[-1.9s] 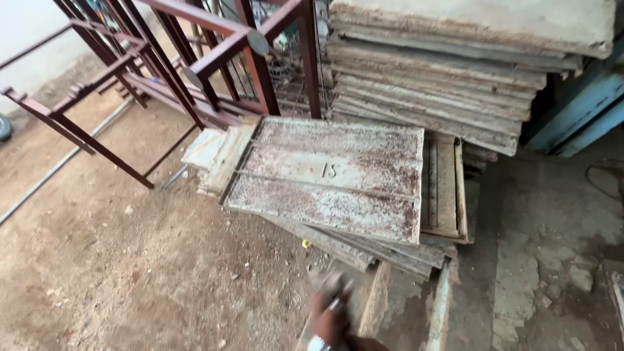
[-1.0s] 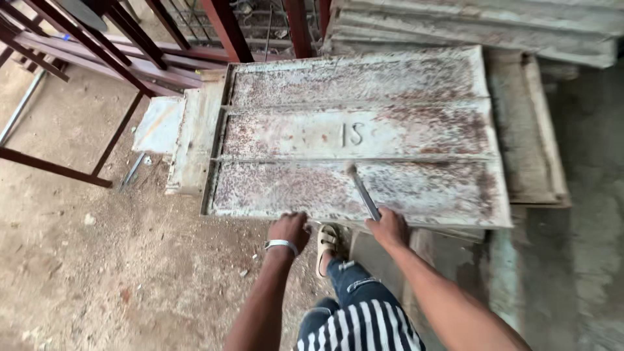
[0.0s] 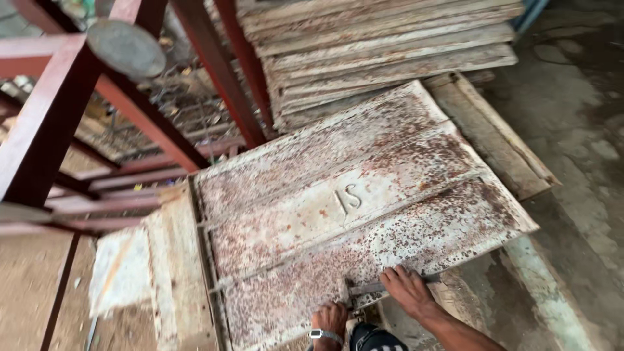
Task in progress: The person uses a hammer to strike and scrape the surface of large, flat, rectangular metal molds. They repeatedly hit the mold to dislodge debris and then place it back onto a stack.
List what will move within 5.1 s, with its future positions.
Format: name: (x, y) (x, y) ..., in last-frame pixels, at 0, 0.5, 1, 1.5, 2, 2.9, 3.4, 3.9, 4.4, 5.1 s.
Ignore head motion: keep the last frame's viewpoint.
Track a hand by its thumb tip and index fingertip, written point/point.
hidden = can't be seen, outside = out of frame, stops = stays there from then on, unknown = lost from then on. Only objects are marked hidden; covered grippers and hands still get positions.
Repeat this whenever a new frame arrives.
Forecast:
metal hammer with dark handle: (372, 287) (362, 316) (344, 206) (344, 92) (368, 200) (296, 34) outside outside outside outside
rusty rectangular metal mold marked IS: (346, 207) (344, 224) (320, 202) (316, 140) (337, 180) (291, 164) (311, 154) (312, 147) (316, 138) (333, 145)
left hand: (339, 314)/(337, 297) (326, 328)/(326, 318) (255, 268)/(242, 263) (260, 177)/(229, 171) (301, 256)/(275, 250) (175, 143)/(148, 142) (212, 113)/(138, 103) (210, 111)/(132, 109) (217, 105)/(135, 116) (226, 119)/(138, 112)
right hand: (403, 289)/(386, 275) (390, 317)/(381, 306) (401, 227)/(398, 198) (376, 132)/(393, 91) (412, 209)/(420, 193) (358, 83)/(372, 34) outside outside (411, 21)/outside (412, 24)/outside

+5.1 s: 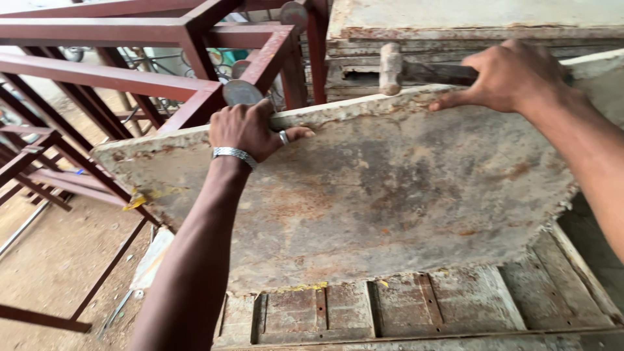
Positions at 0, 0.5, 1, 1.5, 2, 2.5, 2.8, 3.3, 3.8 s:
metal hammer with dark handle: (441, 73) (447, 72) (450, 74) (426, 79) (424, 79) (444, 85) (434, 85) (459, 194) (435, 174)
rusty rectangular metal mold marked IS: (375, 190) (378, 184) (377, 186) (365, 194) (353, 195) (355, 198) (355, 196) (354, 189) (351, 193)
left hand: (309, 137)/(265, 123) (314, 131)/(273, 112) (316, 117)/(273, 119) (319, 119)/(266, 136) (316, 119)/(272, 131) (324, 126)/(273, 142) (339, 142)/(287, 137) (335, 120)/(301, 120) (358, 126)/(309, 111)
right hand: (444, 113)/(474, 66) (445, 109)/(456, 96) (459, 115)/(484, 64) (429, 122)/(477, 93) (417, 121)/(452, 74) (437, 125)/(482, 99) (424, 118)/(470, 103) (447, 214)/(449, 223) (420, 176)/(431, 201)

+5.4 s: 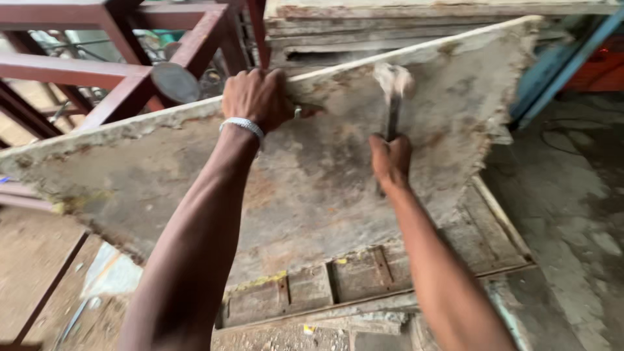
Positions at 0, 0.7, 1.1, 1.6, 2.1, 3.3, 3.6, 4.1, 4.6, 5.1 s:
metal hammer with dark handle: (393, 115) (403, 133) (428, 126) (550, 193) (479, 162) (310, 174) (370, 234) (375, 208) (322, 173) (253, 185)
rusty rectangular metal mold marked IS: (293, 171) (296, 187) (293, 189) (291, 192) (294, 187) (263, 195) (258, 196) (254, 198) (271, 196) (265, 196)
left hand: (287, 111)/(274, 101) (292, 120)/(273, 111) (302, 125)/(273, 115) (287, 116)/(275, 115) (299, 125)/(274, 110) (203, 164)/(172, 149) (206, 159)/(179, 156) (208, 159)/(179, 159) (217, 160)/(183, 147) (201, 154)/(183, 126)
right hand: (375, 140)/(393, 160) (380, 155)/(393, 172) (401, 124)/(404, 147) (447, 121)/(441, 140) (404, 143)/(407, 151) (284, 183)/(295, 200) (323, 197)/(327, 201) (319, 201)/(319, 214) (284, 190)/(294, 225) (250, 197)/(269, 215)

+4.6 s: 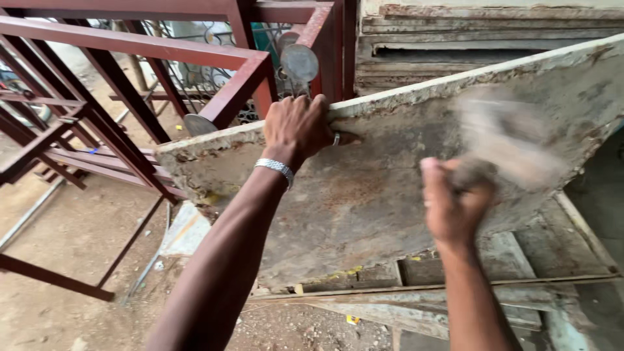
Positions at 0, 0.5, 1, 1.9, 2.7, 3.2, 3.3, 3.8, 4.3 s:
metal hammer with dark handle: (485, 158) (369, 163) (374, 159) (382, 196) (453, 266) (386, 225) (392, 236) outside outside
rusty rectangular metal mold marked IS: (390, 175) (381, 176) (375, 178) (403, 195) (382, 198) (397, 209) (398, 207) (392, 184) (396, 186)
left hand: (339, 133)/(307, 117) (321, 126)/(310, 96) (287, 159)/(257, 129) (281, 137)/(270, 110) (291, 165)/(271, 127) (327, 175)/(301, 127) (366, 171)/(343, 115) (394, 140)/(375, 113) (408, 139)/(374, 114)
right hand: (435, 171)/(436, 208) (364, 174)/(380, 195) (370, 171)/(378, 191) (366, 215)/(374, 228) (373, 241)/(377, 242) (377, 241)/(383, 259) (382, 248)/(387, 262) (542, 183)/(531, 194) (586, 168)/(582, 178)

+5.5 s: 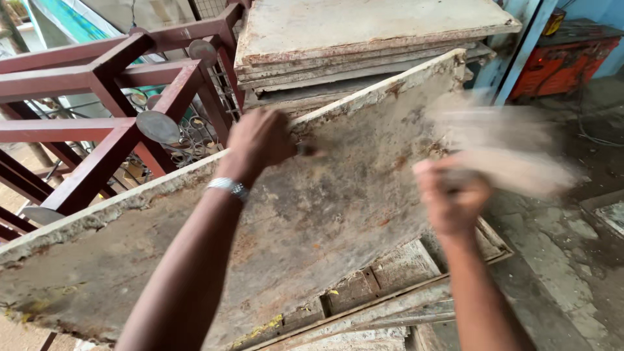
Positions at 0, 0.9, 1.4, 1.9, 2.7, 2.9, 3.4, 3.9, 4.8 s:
metal hammer with dark handle: (478, 166) (420, 133) (509, 162) (491, 130) (468, 160) (607, 96) (430, 165) (398, 135) (443, 116)
rusty rectangular metal mold marked IS: (273, 214) (288, 200) (317, 186) (345, 171) (340, 175) (343, 172) (324, 172) (306, 186) (277, 207)
left hand: (315, 151)/(275, 151) (329, 129)/(310, 120) (382, 126)/(343, 116) (394, 115)/(359, 106) (379, 110)/(350, 106) (390, 113)/(355, 108) (371, 105)/(347, 93) (334, 128)/(298, 127) (312, 144)/(271, 138)
right hand: (429, 171)/(430, 182) (398, 155)/(401, 167) (464, 176)/(466, 192) (464, 147)/(471, 159) (450, 172)/(453, 188) (535, 97)/(530, 112) (425, 182)/(426, 188) (395, 159)/(404, 172) (417, 150)/(425, 158)

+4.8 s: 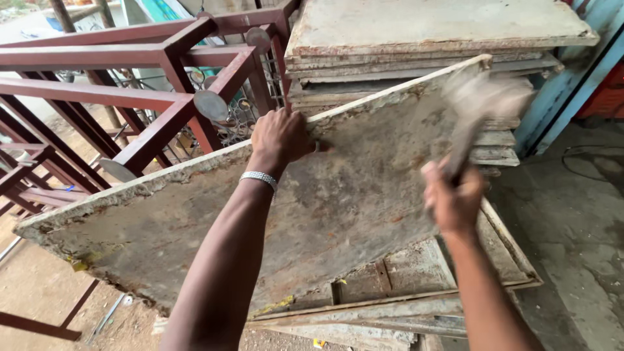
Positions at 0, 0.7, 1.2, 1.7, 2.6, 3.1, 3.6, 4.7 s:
metal hammer with dark handle: (465, 141) (443, 154) (372, 136) (357, 163) (320, 223) (274, 210) (268, 246) outside
rusty rectangular metal mold marked IS: (288, 205) (292, 207) (285, 211) (287, 211) (287, 207) (281, 196) (271, 208) (275, 214)
left hand: (330, 151)/(292, 140) (292, 160)/(277, 144) (266, 163)/(252, 155) (252, 177)/(235, 165) (224, 182)/(213, 167) (180, 136)/(171, 167) (187, 142)/(181, 181) (225, 165)/(187, 182)
right hand: (432, 172)/(439, 181) (412, 196)/(417, 209) (357, 174)/(361, 187) (354, 195)/(361, 207) (310, 242)/(325, 256) (279, 226)/(294, 241) (263, 214)/(273, 215) (287, 306)/(299, 305)

